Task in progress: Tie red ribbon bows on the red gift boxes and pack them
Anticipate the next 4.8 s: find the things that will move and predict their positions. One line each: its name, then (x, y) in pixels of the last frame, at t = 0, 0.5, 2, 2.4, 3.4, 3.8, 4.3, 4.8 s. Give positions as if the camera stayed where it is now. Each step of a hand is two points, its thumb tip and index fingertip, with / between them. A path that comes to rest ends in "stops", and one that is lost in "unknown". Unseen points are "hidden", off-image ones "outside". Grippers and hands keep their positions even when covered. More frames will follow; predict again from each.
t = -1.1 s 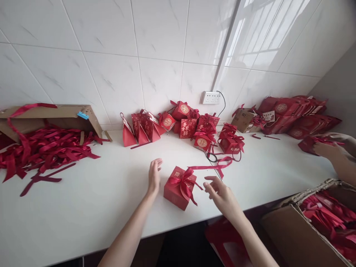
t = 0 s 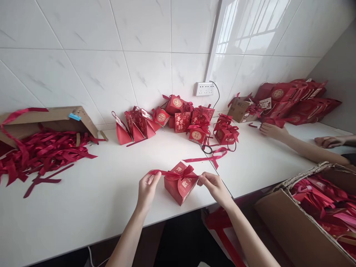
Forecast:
red gift box with red ribbon: (181, 182) (175, 179) (169, 195) (173, 191) (173, 189) (173, 188) (175, 186) (180, 185)
left hand: (160, 172)/(162, 175) (141, 166)/(140, 170) (160, 118)/(163, 125) (171, 152)/(172, 156) outside outside (171, 176)/(173, 175) (172, 170)/(175, 175)
right hand: (199, 174)/(200, 186) (225, 169)/(225, 180) (194, 140)/(195, 139) (179, 171)/(182, 175) unknown

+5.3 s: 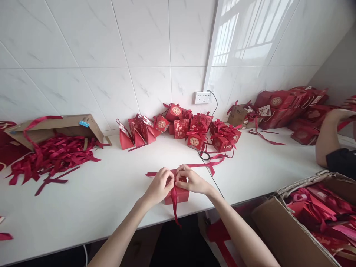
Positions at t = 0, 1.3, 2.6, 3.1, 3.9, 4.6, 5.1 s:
red gift box with red ribbon: (176, 188) (185, 189) (187, 186) stops
left hand: (172, 179)/(173, 181) (182, 175)/(181, 178) (159, 155)/(162, 160) (157, 150)/(156, 151) (157, 161)/(156, 163) (175, 170)/(174, 170) (173, 174)/(172, 182)
right hand: (176, 184)/(177, 184) (191, 177)/(196, 180) (217, 163)/(217, 165) (239, 164)/(239, 166) (270, 189)/(260, 198) (194, 176)/(199, 183) (195, 181)/(202, 188)

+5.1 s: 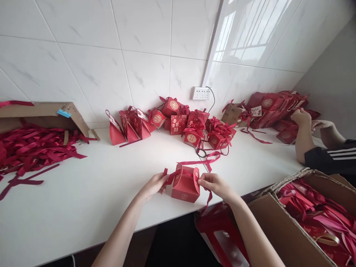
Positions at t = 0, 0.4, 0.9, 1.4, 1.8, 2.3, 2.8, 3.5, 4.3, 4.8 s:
red gift box with red ribbon: (186, 185) (186, 184) (187, 183) (190, 184) (192, 186) (191, 188) (193, 187) (196, 188) stops
left hand: (172, 173)/(170, 181) (155, 148)/(157, 147) (155, 128)/(149, 141) (154, 124)/(152, 127) (169, 126)/(159, 132) (183, 132)/(182, 126) (196, 130)/(195, 127) (207, 135)/(200, 140) (202, 130)/(199, 132) (205, 144)/(203, 146)
right hand: (197, 180)/(202, 186) (199, 181)/(202, 186) (206, 183)/(213, 196) (237, 183)/(235, 190) (229, 164)/(225, 175) (209, 145)/(205, 144) (208, 137)/(206, 133) (204, 136)/(212, 133) (216, 132)/(210, 133) (201, 153)/(204, 141)

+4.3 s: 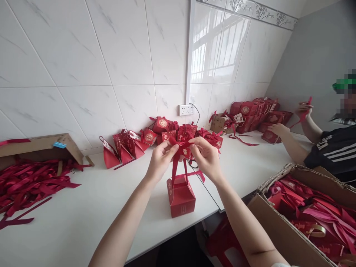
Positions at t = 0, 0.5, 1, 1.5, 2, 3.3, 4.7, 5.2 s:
left hand: (180, 145)/(180, 146) (185, 156)/(185, 158) (184, 158)/(184, 161) (181, 165)/(189, 170) (183, 166)/(188, 170) (146, 178)/(143, 183) (143, 192)/(134, 183) (173, 189)/(168, 199)
right hand: (192, 145)/(188, 147) (182, 164)/(184, 154) (184, 162)/(181, 154) (189, 154)/(187, 149) (188, 159)/(188, 162) (216, 164)/(219, 160) (219, 182)/(222, 178) (187, 185)/(195, 191)

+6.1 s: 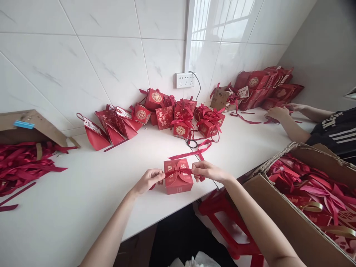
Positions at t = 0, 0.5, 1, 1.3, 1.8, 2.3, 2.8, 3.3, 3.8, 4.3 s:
left hand: (167, 175)/(160, 183) (164, 175)/(165, 172) (167, 171)/(169, 174) (173, 163)/(177, 166) (172, 165)/(174, 166) (173, 168)/(174, 169) (176, 168)/(176, 168) (175, 165)/(179, 171) (173, 164)/(178, 171) (168, 165)/(170, 175)
right hand: (191, 171)/(198, 176) (180, 168)/(181, 172) (179, 166)/(173, 168) (177, 168)/(180, 162) (180, 167)/(186, 165) (181, 168)/(184, 167) (181, 167)/(184, 166) (181, 165)/(181, 167) (182, 171)/(179, 171) (185, 167)/(182, 173)

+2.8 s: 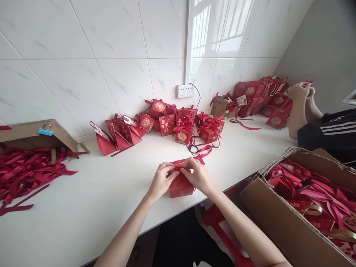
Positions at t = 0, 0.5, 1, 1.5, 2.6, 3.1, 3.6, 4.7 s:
left hand: (178, 171)/(178, 171) (177, 168)/(181, 174) (175, 167)/(180, 174) (171, 168)/(173, 177) (175, 173)/(172, 179) (174, 175)/(171, 182) (176, 176)/(175, 180) (172, 174)/(166, 184)
right hand: (183, 169)/(185, 169) (183, 168)/(183, 169) (184, 174)/(181, 174) (186, 170)/(183, 175) (191, 172)/(188, 176) (194, 174)/(190, 175) (184, 172)/(192, 180) (187, 174)/(194, 179)

